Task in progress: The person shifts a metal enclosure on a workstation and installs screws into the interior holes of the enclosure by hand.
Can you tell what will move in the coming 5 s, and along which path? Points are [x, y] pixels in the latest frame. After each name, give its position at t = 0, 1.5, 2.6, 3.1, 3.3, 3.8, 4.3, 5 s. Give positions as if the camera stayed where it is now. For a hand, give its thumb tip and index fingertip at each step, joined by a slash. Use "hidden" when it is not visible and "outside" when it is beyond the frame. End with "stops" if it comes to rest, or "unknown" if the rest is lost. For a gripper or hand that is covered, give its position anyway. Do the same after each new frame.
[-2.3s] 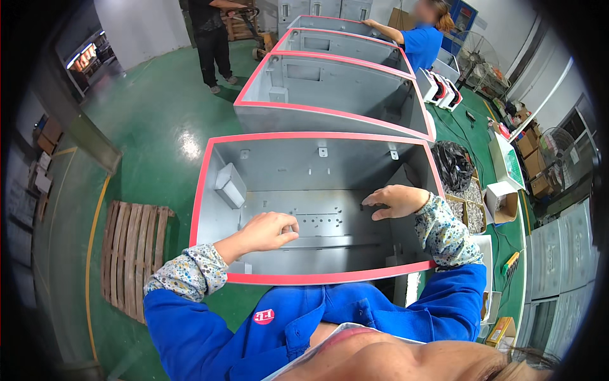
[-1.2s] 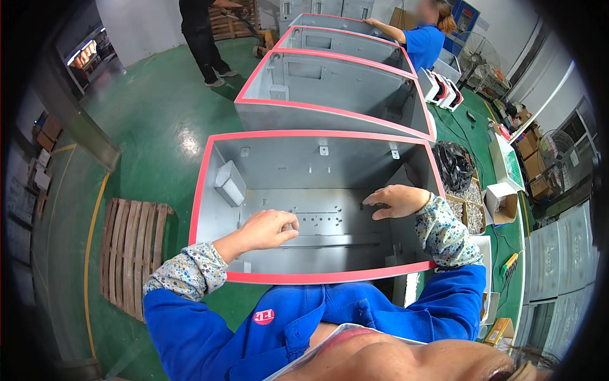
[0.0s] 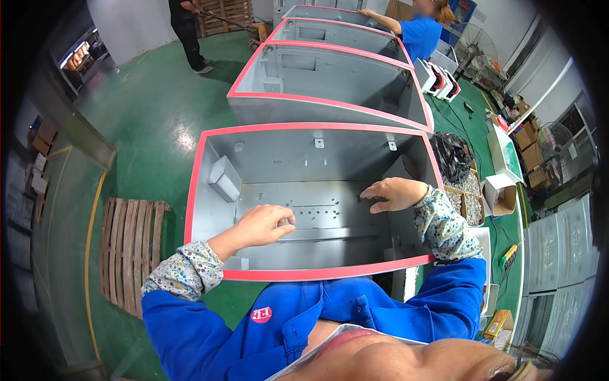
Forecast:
left hand: [292, 230]/[289, 225] [291, 229]/[289, 224] [295, 229]/[292, 225] [294, 229]/[293, 223] [294, 229]/[293, 222] [194, 44]/[190, 30] [358, 56]/[358, 42] [287, 246]/[302, 229]
right hand: [373, 211]/[365, 196] [374, 210]/[365, 193] [368, 6]/outside [356, 18]/[348, 4] [362, 53]/[348, 38] [378, 196]/[373, 181] [371, 203]/[366, 189] [366, 218]/[362, 205]

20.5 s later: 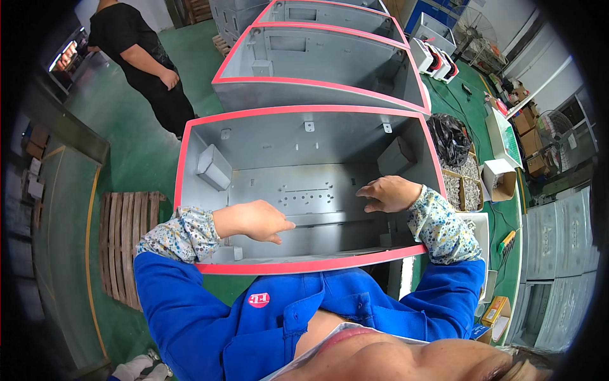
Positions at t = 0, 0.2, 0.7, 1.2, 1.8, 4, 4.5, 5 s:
right hand: [368, 211]/[361, 194] [368, 211]/[361, 195] [367, 211]/[361, 195] [367, 211]/[360, 194] [368, 210]/[361, 194] [369, 210]/[362, 194] [375, 202]/[367, 185] [388, 199]/[374, 179]

